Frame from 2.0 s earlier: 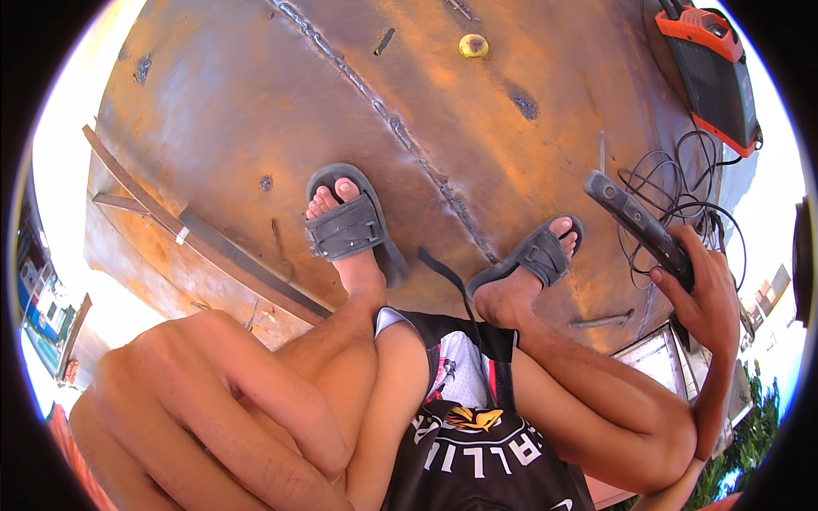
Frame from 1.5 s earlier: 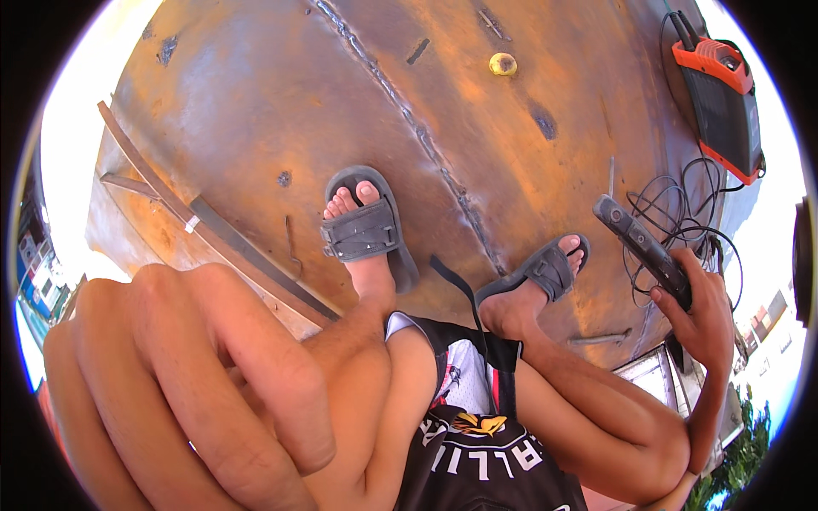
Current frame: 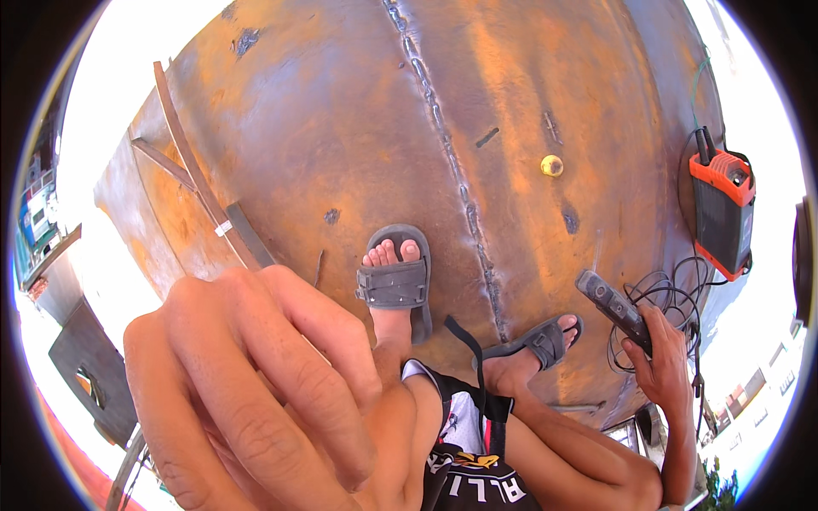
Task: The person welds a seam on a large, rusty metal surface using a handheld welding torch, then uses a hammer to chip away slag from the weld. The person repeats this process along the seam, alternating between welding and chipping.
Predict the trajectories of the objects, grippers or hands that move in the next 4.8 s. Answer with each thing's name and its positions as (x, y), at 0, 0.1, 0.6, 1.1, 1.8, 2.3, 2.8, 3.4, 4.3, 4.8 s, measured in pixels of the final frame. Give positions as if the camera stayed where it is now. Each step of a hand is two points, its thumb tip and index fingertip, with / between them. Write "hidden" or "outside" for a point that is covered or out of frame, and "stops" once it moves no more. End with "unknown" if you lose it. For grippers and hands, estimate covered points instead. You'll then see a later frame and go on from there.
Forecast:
black welding electrode holder: (616, 310) (597, 304) (479, 217) (482, 198) (472, 190) (472, 191) stops
left hand: outside outside (151, 444)/(156, 459) (328, 176)/(379, 152) (457, 207)/(458, 200) (457, 211)/(457, 200) stops
right hand: (625, 343)/(639, 312) (615, 331)/(626, 297) (496, 242)/(502, 206) (499, 226)/(508, 191) (491, 217)/(497, 182) (491, 218)/(497, 183) (491, 219)/(498, 185) (494, 219)/(500, 185) stops

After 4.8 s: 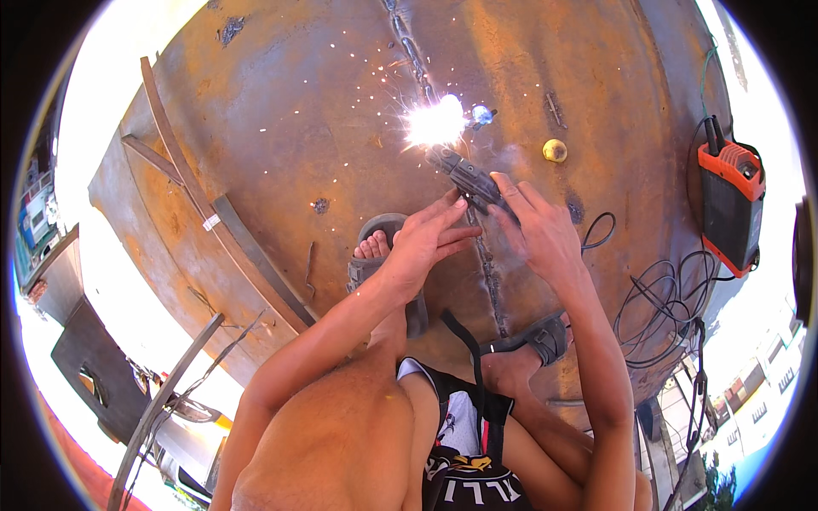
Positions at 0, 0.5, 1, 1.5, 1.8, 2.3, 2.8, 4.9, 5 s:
black welding electrode holder: (473, 184) (474, 184) (470, 192) (444, 211) (567, 197) (694, 303) (653, 322) (570, 174) (571, 180)
right hand: (498, 212)/(500, 172) (496, 212)/(501, 175) (496, 222)/(498, 183) (468, 247)/(480, 203) (564, 236)/(583, 204) (691, 344)/(706, 312) (666, 355)/(677, 319) (597, 394)/(602, 404) (577, 403)/(580, 415)

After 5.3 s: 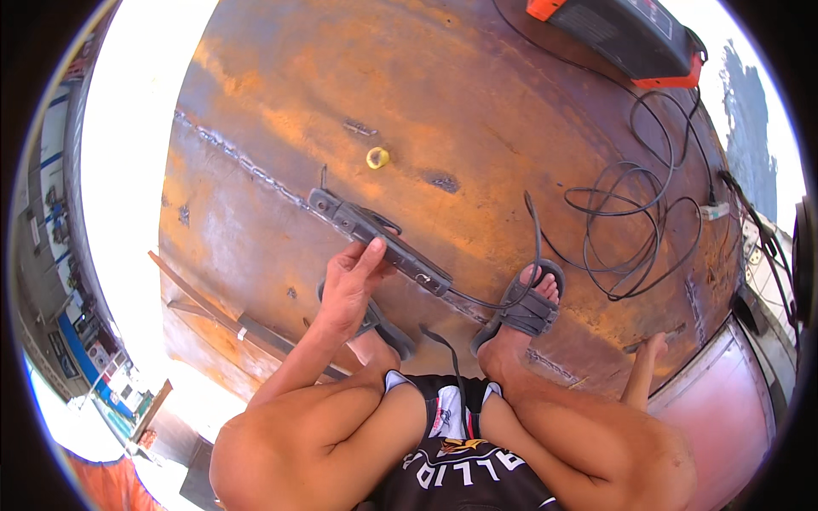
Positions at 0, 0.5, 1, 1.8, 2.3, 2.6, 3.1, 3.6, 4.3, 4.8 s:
black welding electrode holder: (380, 241) (480, 272) (488, 260) (490, 265) (488, 255) (489, 255) (484, 256) (488, 253) (482, 251) (491, 271)
hammer: (652, 342) (756, 276) (346, 241) (346, 234) (339, 221) (346, 228) (349, 227) (345, 228) (331, 224) (325, 239)
left hand: (376, 240)/(390, 234) (483, 276)/(491, 283) (488, 300)/(500, 291) (488, 297)/(499, 290) (484, 296)/(497, 286) (484, 302)/(497, 295) (482, 299)/(493, 293) (484, 292)/(497, 284) (478, 290)/(487, 280) (480, 280)/(490, 270)
right hand: (663, 328)/(668, 335) (789, 212)/(750, 181) (339, 247)/(356, 256) (344, 244)/(368, 254) (338, 230)/(367, 233) (345, 233)/(375, 235) (347, 230)/(379, 239) (345, 228)/(372, 244) (335, 221)/(360, 243) (326, 238)/(364, 240)

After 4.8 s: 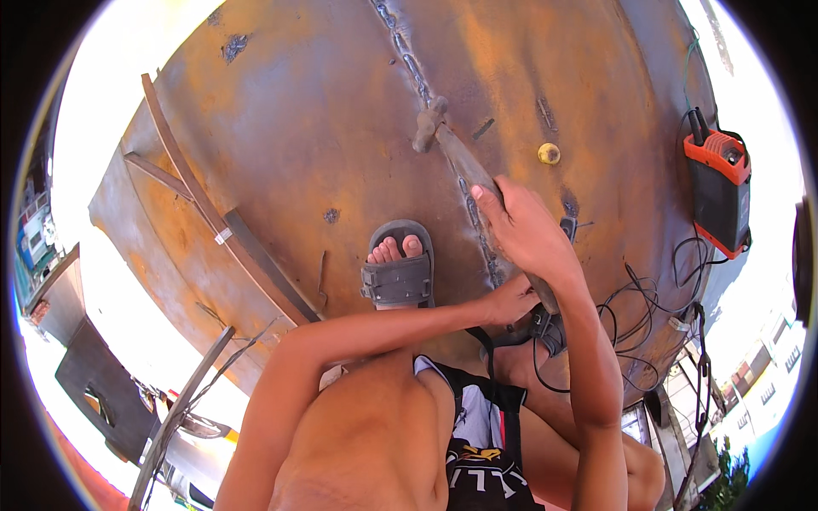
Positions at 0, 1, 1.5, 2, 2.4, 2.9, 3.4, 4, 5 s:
black welding electrode holder: (556, 291) (508, 194) (491, 157) (493, 113) (509, 125) (523, 133) (524, 137) (509, 140) (502, 145)
hammer: (482, 189) (609, 110) (599, 106) (607, 123) stops
left hand: (546, 295)/(552, 289) (514, 203)/(522, 196) (501, 163)/(511, 159) (505, 128)/(507, 123) (519, 142)/(520, 134) (530, 149)/(530, 139) (531, 155)/(532, 145) (517, 164)/(519, 151) (504, 165)/(514, 162)
right hand: (476, 187)/(497, 210) (618, 136)/(629, 118) (606, 134)/(613, 118) (498, 178)/(497, 159) (511, 175)/(507, 154) (523, 179)/(516, 155) (518, 186)/(514, 162) (505, 202)/(504, 171) (494, 204)/(499, 174)

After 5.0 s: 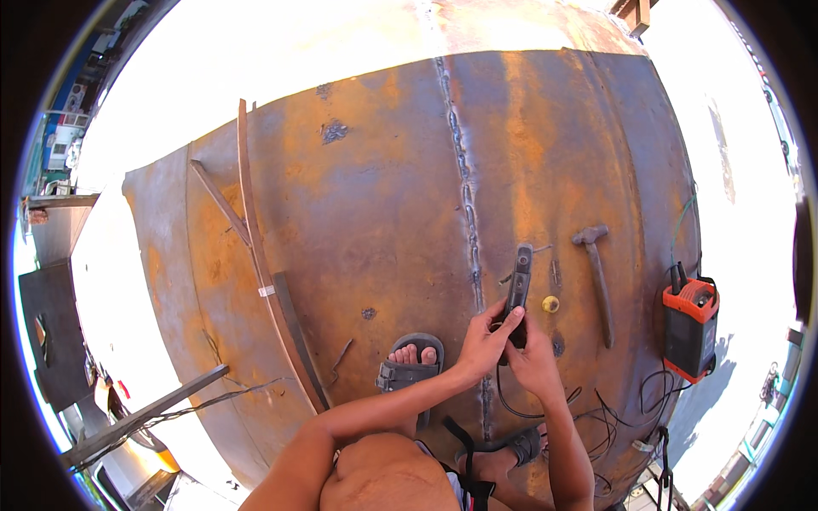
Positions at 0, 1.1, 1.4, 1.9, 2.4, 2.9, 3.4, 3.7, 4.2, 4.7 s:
black welding electrode holder: (519, 294) (533, 296) (535, 304) (523, 311) stops
left hand: (518, 310)/(524, 307) (535, 326)/(532, 300) (536, 337)/(533, 308) (528, 346)/(523, 323) stops
right hand: (503, 337)/(511, 315) (516, 338)/(523, 311) (517, 345)/(525, 318) (508, 352)/(516, 327) (506, 351)/(511, 325) (506, 351)/(511, 326) (506, 352)/(511, 324) (505, 354)/(510, 329) (504, 354)/(509, 337) (506, 352)/(513, 331)

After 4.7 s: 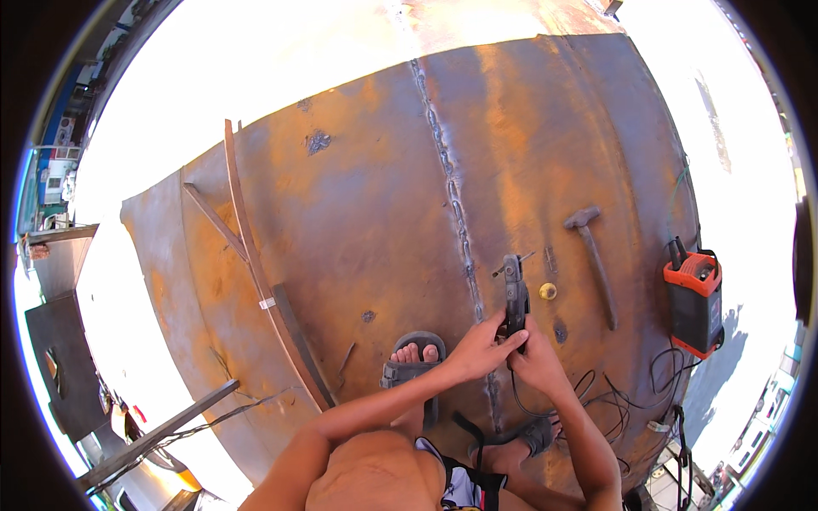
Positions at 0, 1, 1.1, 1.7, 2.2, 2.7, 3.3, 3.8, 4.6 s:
black welding electrode holder: (515, 300) (524, 325) (523, 325) (689, 374) (656, 450) (622, 453) (622, 448) (622, 465) (625, 464)
black power cord with plug: hidden hidden hidden (675, 371) (675, 371) (675, 371) (675, 371) (675, 371) (672, 395)
left hand: (524, 334)/(517, 316) (525, 342)/(524, 341) (524, 341)/(524, 339) (548, 348)/(546, 338) (685, 347)/(703, 337) (692, 334)/(702, 335) (695, 336)/(709, 330) (687, 381)/(700, 365) (672, 400)/(675, 392)
right hand: (506, 342)/(511, 322) (520, 365)/(526, 346) (520, 365)/(524, 348) (660, 404)/(658, 397) (648, 442)/(642, 441) (609, 444)/(601, 450) (608, 444)/(599, 452) (617, 457)/(599, 475) (641, 434)/(645, 439)

